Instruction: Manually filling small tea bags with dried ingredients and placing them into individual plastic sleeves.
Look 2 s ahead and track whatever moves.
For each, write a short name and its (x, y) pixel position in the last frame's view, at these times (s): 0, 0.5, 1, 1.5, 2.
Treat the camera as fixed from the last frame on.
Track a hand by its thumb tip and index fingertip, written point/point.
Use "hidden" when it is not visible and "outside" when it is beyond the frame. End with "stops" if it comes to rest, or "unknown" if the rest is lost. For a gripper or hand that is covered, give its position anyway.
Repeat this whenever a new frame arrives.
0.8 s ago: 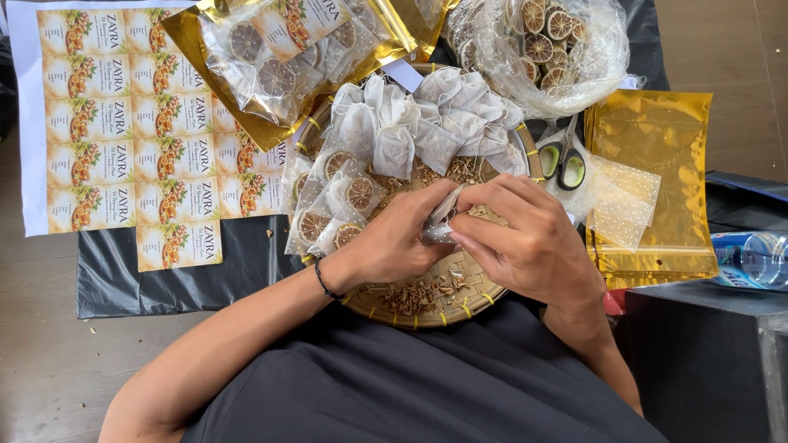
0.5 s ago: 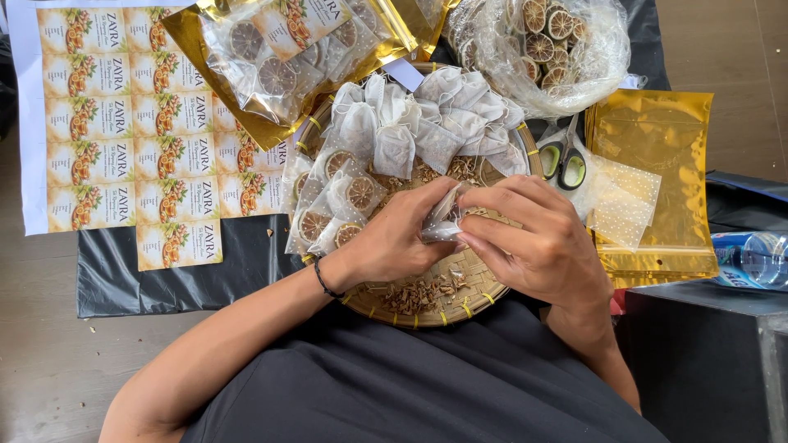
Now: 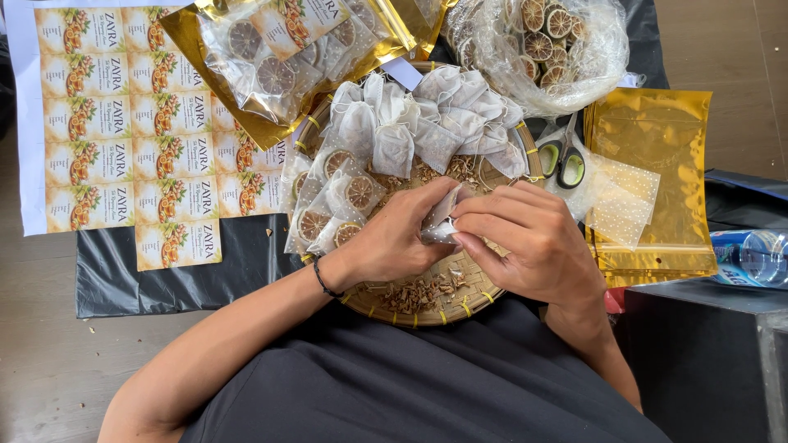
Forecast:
clear plastic sleeve: (445, 217) (440, 221) (436, 220) (451, 200) (463, 195)
white tea bag: (443, 228) (435, 233) (435, 230) (453, 206) (455, 200)
left hand: (461, 239)/(471, 207) (462, 246)/(482, 208) (471, 243)/(484, 199) (459, 216)/(478, 187) (463, 206)/(470, 192)
right hand: (455, 228)/(453, 235) (455, 228)/(437, 229) (457, 228)/(440, 226) (468, 204)/(460, 197) (501, 194)/(527, 167)

